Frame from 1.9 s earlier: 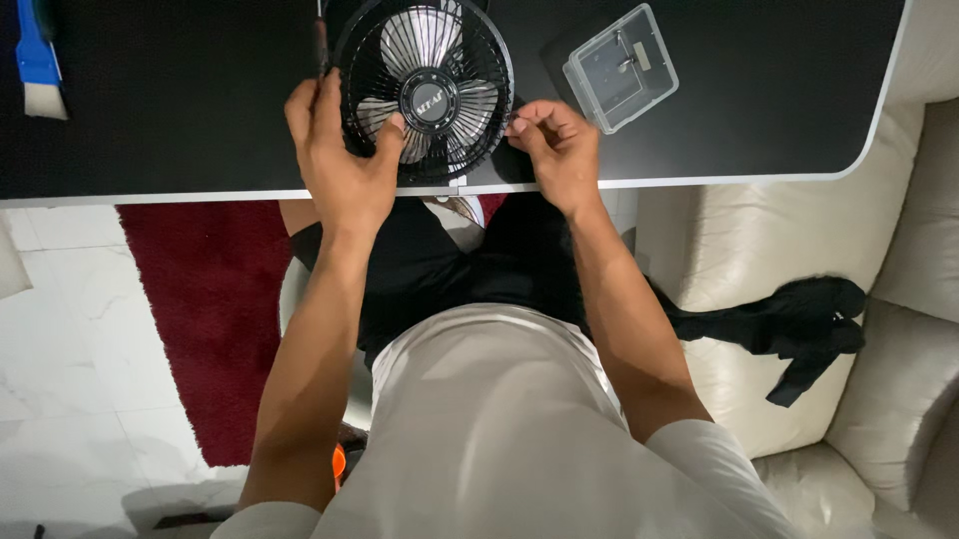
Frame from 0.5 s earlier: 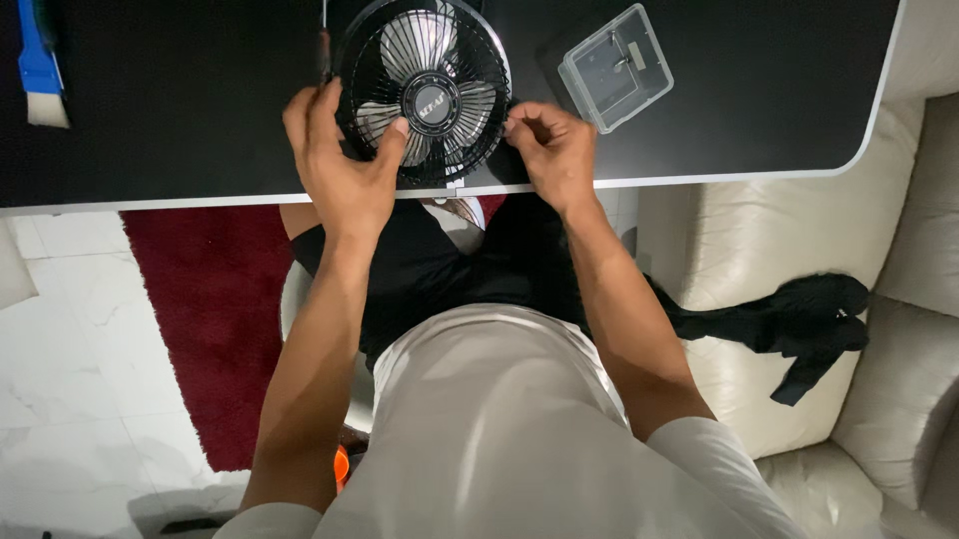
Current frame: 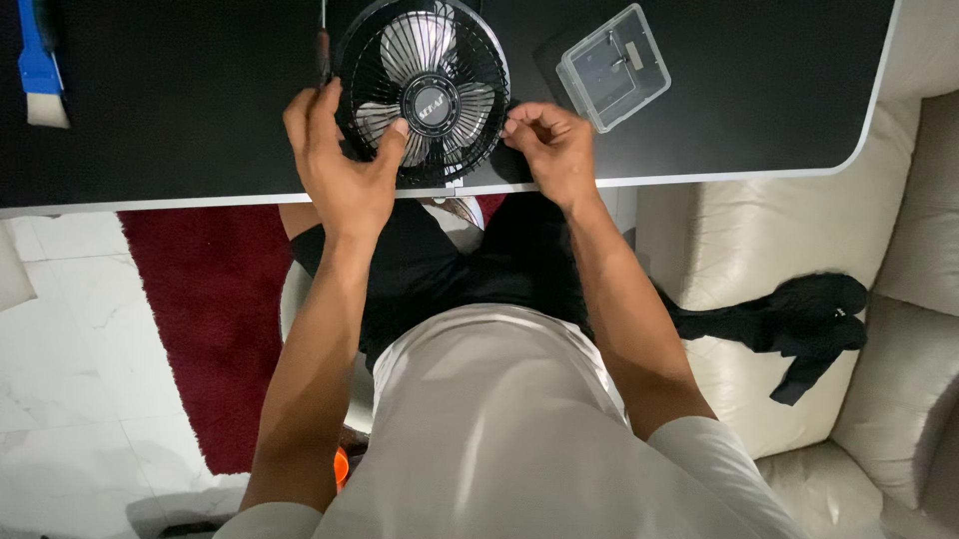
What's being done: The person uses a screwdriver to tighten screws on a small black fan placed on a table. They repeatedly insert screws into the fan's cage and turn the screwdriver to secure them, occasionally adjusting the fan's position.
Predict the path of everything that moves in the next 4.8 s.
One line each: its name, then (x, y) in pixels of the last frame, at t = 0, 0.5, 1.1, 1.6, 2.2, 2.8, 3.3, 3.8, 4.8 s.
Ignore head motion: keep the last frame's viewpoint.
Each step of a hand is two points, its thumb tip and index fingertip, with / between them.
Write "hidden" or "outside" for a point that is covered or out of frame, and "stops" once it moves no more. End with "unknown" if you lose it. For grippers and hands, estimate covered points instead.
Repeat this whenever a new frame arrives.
small black desk fan: (426, 94) (419, 93) (418, 95) (417, 93) (413, 88) (416, 83) (416, 73) (414, 78) (404, 74)
red-capped screwdriver: (324, 48) (324, 48) (324, 48) (324, 48) (324, 48) (395, 70) (490, 68) (483, 69) hidden
left hand: (400, 126)/(337, 81) (396, 130)/(335, 84) (398, 128)/(332, 84) (398, 125)/(331, 81) (390, 121)/(327, 86) (411, 106)/(409, 86) (501, 83)/(491, 47) (493, 82)/(482, 44) (518, 111)/(564, 65)
right hand: (511, 124)/(507, 121) (508, 123)/(503, 121) (505, 116)/(500, 118) (503, 115)/(506, 99) (438, 137)/(485, 87) (431, 135)/(487, 85) (440, 120)/(488, 84) (434, 127)/(488, 84) (443, 123)/(487, 79)

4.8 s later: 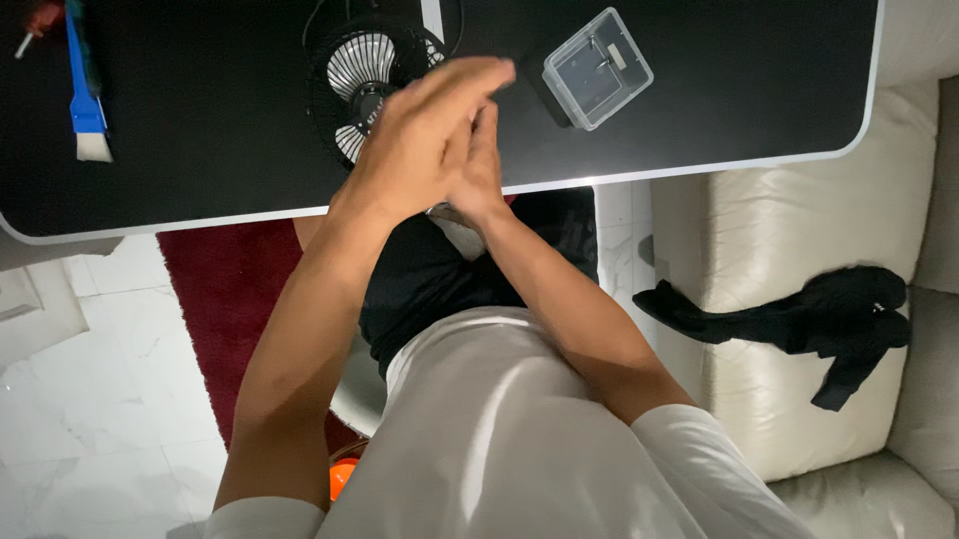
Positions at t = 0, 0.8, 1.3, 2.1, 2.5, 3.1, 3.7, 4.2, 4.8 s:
red-capped screwdriver: hidden hidden (512, 164) (567, 165) (554, 172) (355, 149) (418, 105) (423, 104) (418, 97)
left hand: (471, 116)/(501, 69) (478, 93)/(494, 49) (477, 128)/(493, 107) (569, 209)/(556, 206) (552, 224)/(538, 231) (374, 154)/(362, 140) (432, 102)/(421, 90) (435, 103)/(424, 90) (431, 96)/(421, 85)
right hand: (423, 139)/(462, 95) (414, 141)/(460, 103) (422, 140)/(453, 93) (412, 138)/(473, 92) (409, 136)/(471, 92) (407, 153)/(454, 96) (401, 151)/(449, 96) stops

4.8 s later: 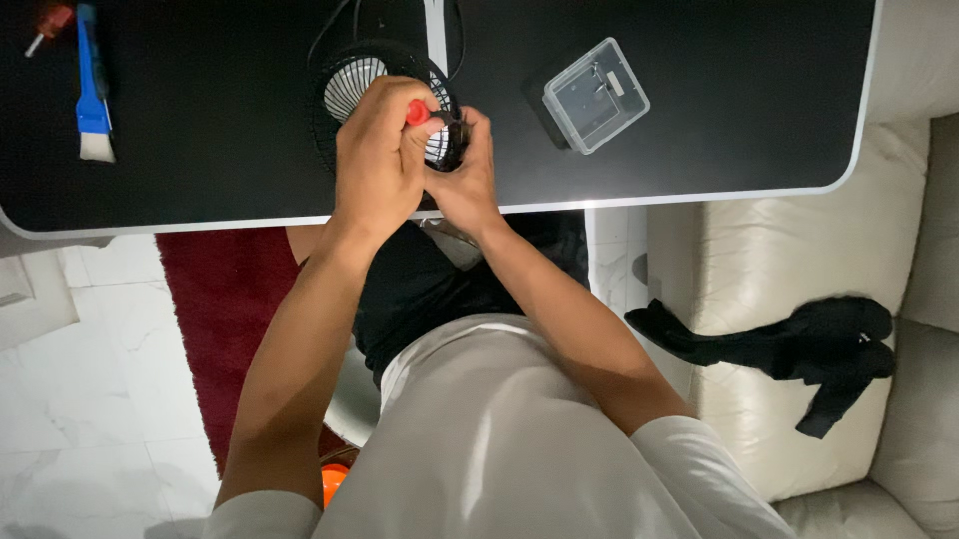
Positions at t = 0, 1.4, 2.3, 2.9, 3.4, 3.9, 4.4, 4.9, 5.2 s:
red-capped screwdriver: (427, 114) (448, 128) (448, 112) hidden hidden (320, 174) (321, 176) (316, 179) (332, 187)
clear plastic container: (596, 96) (596, 96) (596, 96) (596, 96) (596, 96) (586, 90) (584, 90) (574, 91) (573, 87)
left hand: (440, 113)/(430, 102) (449, 122)/(463, 97) (462, 116)/(453, 55) (429, 88)/(448, 62) (330, 148)/(294, 112) (364, 169)/(321, 132) (361, 170)/(313, 138) (359, 184)/(309, 148) (375, 187)/(311, 139)
right hand: (402, 161)/(452, 109) (405, 155)/(448, 108) (411, 155)/(460, 104) (403, 158)/(452, 99) (597, 98)/(603, 80) (629, 95)/(618, 80) (625, 86)/(620, 67) (551, 93)/(541, 95) (554, 79)/(546, 80)

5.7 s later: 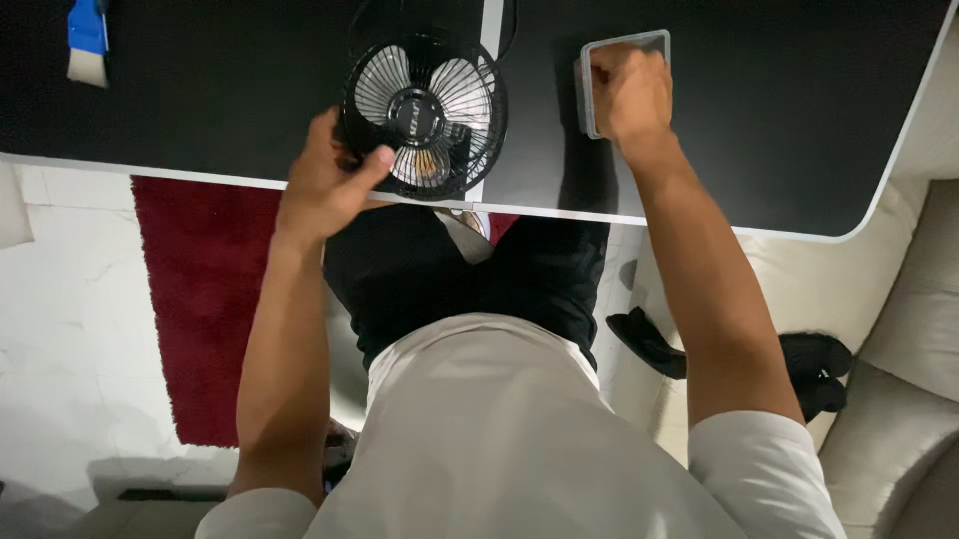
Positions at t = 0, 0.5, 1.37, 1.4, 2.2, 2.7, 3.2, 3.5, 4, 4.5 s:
small black desk fan: (421, 115) (422, 114) (435, 119) (435, 119) (438, 118) (434, 114) (426, 97) stops
red-capped screwdriver: (343, 159) (352, 171) (371, 179) (370, 179) (378, 181) (379, 179) (374, 171) (382, 173) (313, 177) (451, 107)
small screw: hidden hidden (501, 171) (500, 172) (505, 169) (500, 170) (497, 151) hidden hidden hidden
left hand: (391, 153)/(339, 106) (404, 166)/(345, 142) (433, 177)/(363, 147) (432, 176)/(363, 148) (439, 177)/(363, 143) (439, 175)/(368, 144) (425, 151)/(369, 140) (427, 155)/(372, 145) (346, 195)/(337, 166) (474, 107)/(481, 82)
right hand: (602, 70)/(594, 76) (642, 52)/(633, 53) (508, 178)/(508, 171) (509, 178)/(509, 172) (511, 172)/(508, 173) (507, 166)/(506, 162) (506, 150)/(514, 136) (459, 166)/(504, 128) (450, 149)/(501, 110) (448, 155)/(495, 112)

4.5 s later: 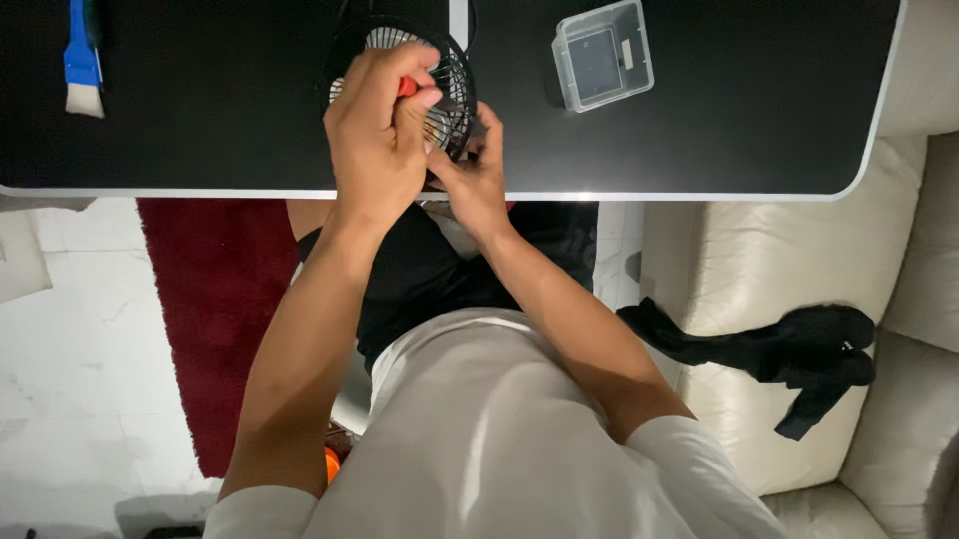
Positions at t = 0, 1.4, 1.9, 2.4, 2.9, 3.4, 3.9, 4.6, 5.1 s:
red-capped screwdriver: (408, 88) (410, 87) (419, 88) (440, 84) (425, 91) (458, 89) (468, 97) (464, 96) (476, 79)
left hand: (431, 87)/(431, 60) (433, 85)/(436, 59) (439, 88)/(446, 57) (463, 98)/(446, 60) (459, 92)/(456, 59) (478, 95)/(483, 45) (472, 99)/(468, 28) (494, 105)/(497, 62) (481, 93)/(500, 43)

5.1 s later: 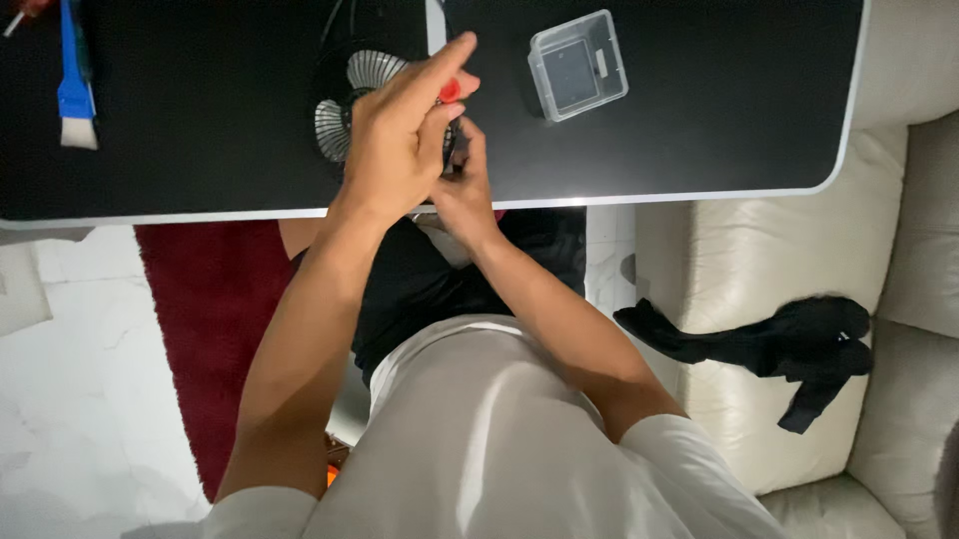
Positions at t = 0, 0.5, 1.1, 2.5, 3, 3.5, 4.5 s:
red-capped screwdriver: (450, 91) hidden hidden (542, 62) (547, 59) (497, 52) (293, 160)
small screw: hidden hidden hidden hidden hidden (575, 58) (472, 194)
left hand: (456, 104)/(470, 55) (451, 116)/(474, 88) (423, 131)/(454, 106) (539, 63)/(540, 50) (542, 62)/(546, 49) (472, 52)/(462, 28) (330, 158)/(265, 112)
right hand: (411, 165)/(448, 112) (405, 177)/(444, 120) (604, 67)/(597, 65) (672, 47)/(676, 11) (714, 66)/(745, 29) (583, 107)/(591, 33) (485, 189)/(485, 181)

